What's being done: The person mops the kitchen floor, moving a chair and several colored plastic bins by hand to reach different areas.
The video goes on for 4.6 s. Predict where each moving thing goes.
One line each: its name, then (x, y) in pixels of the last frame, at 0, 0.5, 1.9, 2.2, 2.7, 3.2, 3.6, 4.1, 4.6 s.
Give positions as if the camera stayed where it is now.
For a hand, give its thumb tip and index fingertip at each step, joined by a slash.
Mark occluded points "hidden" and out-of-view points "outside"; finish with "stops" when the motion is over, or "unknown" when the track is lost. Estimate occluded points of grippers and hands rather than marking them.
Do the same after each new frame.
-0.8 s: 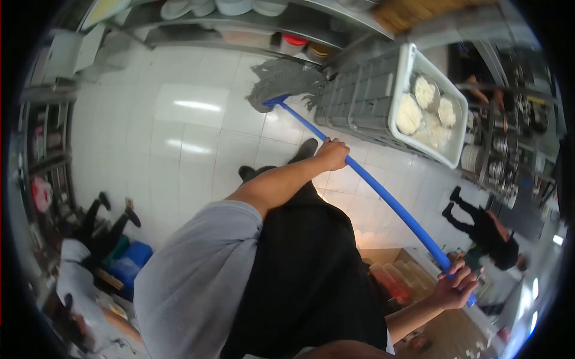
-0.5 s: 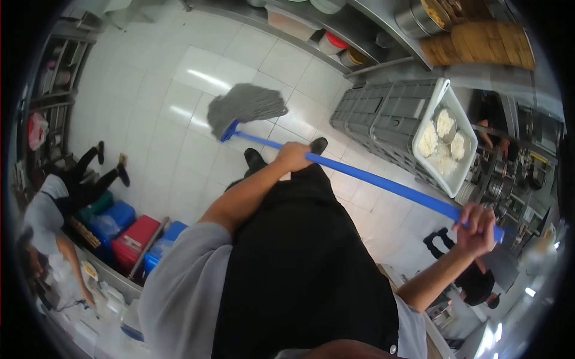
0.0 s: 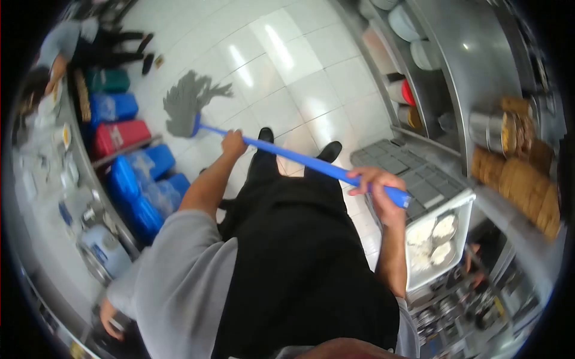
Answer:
blue-handled gray string mop: (253, 142) (332, 133) (230, 92) (400, 88) (385, 104) (362, 90) (396, 250) (380, 277) (407, 207)
left hand: (247, 142)/(240, 137) (384, 155)/(380, 150) (247, 102)/(239, 106) (394, 104)/(385, 104) (373, 107)/(372, 103) (347, 78)/(351, 62) (383, 219)/(382, 215) (367, 243)/(365, 238) (394, 194)/(397, 188)

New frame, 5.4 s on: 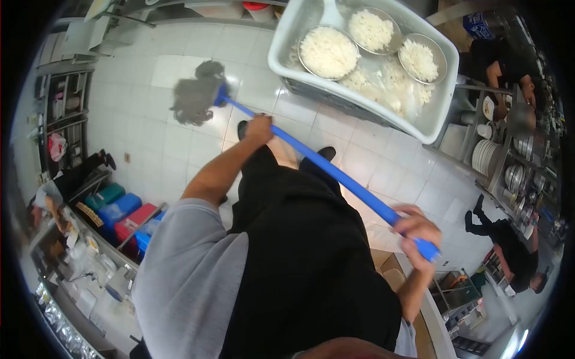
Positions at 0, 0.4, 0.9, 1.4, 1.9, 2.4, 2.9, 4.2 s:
blue-handled gray string mop: (279, 132) (371, 174) (307, 155) (272, 170) (408, 219) (366, 202) (262, 179) (362, 223)
left hand: (271, 131)/(269, 123) (395, 208)/(392, 198) (310, 151)/(310, 148) (259, 159)/(250, 148) (428, 235)/(424, 228) (357, 195)/(358, 193) (253, 156)/(249, 147) (353, 209)/(352, 206)
right hand: (402, 243)/(408, 239) (493, 355)/(487, 344) (488, 246)/(476, 244) (368, 218)/(366, 218) (520, 311)/(512, 309) (454, 287)/(443, 291) (338, 239)/(340, 240) (468, 259)/(459, 265)

